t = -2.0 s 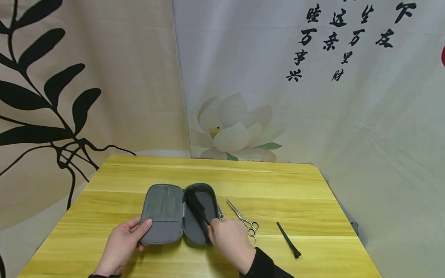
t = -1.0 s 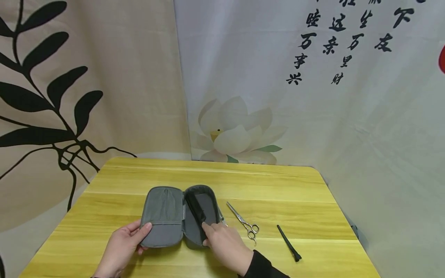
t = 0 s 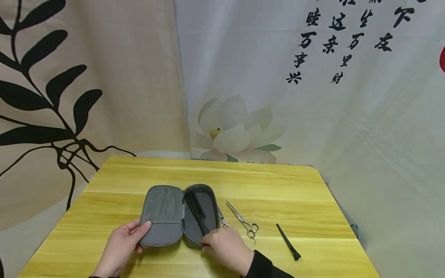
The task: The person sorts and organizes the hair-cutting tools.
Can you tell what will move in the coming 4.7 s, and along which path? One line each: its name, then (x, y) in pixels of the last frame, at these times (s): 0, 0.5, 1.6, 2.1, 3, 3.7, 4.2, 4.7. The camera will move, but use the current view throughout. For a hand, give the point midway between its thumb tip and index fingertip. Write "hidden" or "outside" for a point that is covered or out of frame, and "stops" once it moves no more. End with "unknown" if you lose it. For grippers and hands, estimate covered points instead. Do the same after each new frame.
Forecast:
left hand: (148, 219) (148, 219) (143, 216) (135, 214) (156, 218) (166, 224) stops
right hand: (199, 247) (199, 247) (200, 243) (207, 244) (289, 234) (285, 244) (282, 246) (283, 246)

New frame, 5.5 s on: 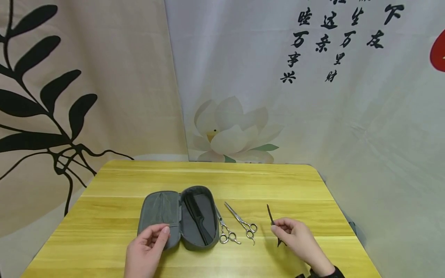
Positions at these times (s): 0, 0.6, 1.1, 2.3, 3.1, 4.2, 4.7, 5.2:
black sectioning hair clip: (274, 225) (237, 226) (225, 234) (202, 226) (207, 209) (203, 212) stops
left hand: (167, 225) (212, 245) (222, 251) (208, 236) (140, 223) (145, 223) stops
right hand: (268, 226) (232, 230) (220, 238) (212, 235) (219, 220) (213, 219) stops

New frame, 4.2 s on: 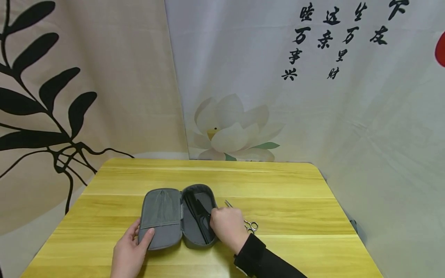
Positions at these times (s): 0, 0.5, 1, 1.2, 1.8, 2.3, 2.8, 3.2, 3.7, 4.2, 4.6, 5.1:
right hand: (214, 218) (215, 219) (215, 219) (214, 219) (212, 219) (213, 219) (212, 219) (214, 223) (235, 235) (256, 229) (253, 230) (250, 231)

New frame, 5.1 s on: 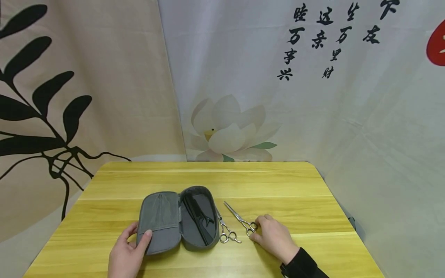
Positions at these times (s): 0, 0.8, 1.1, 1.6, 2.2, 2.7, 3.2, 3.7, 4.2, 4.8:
silver hair-cutting scissors: (240, 219) (241, 220) (243, 221) (241, 224) (236, 203) (233, 192) (212, 206) (201, 203) (199, 203) (219, 194)
left hand: (141, 225) (137, 222) (142, 225) (153, 227) (182, 224) (212, 212) (212, 214) (202, 208) (199, 208) (151, 216)
right hand: (250, 231) (246, 229) (248, 233) (247, 230) (233, 216) (226, 209) (213, 225) (212, 232) (206, 237) (219, 231)

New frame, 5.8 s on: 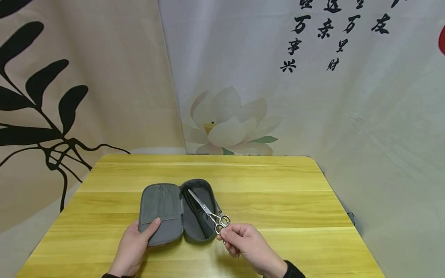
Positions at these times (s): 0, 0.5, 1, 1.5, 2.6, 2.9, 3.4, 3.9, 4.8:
silver hair-cutting scissors: (208, 212) (194, 236) (192, 237) (183, 232) (175, 218) stops
right hand: (216, 238) (206, 262) (201, 262) (185, 257) (180, 242) (182, 233) (182, 231) stops

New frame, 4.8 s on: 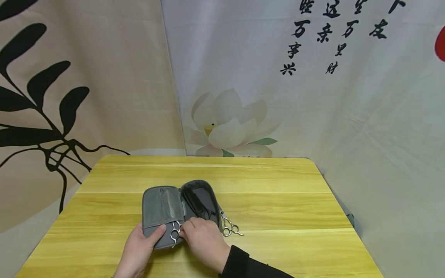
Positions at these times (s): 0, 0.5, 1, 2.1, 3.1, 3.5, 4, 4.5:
left hand: (161, 221) (160, 221) (154, 227) (155, 223) (159, 224) (157, 220) (152, 219) (159, 218)
right hand: (180, 231) (180, 232) (178, 236) (175, 241) (190, 243) (178, 232) (174, 226) (173, 230)

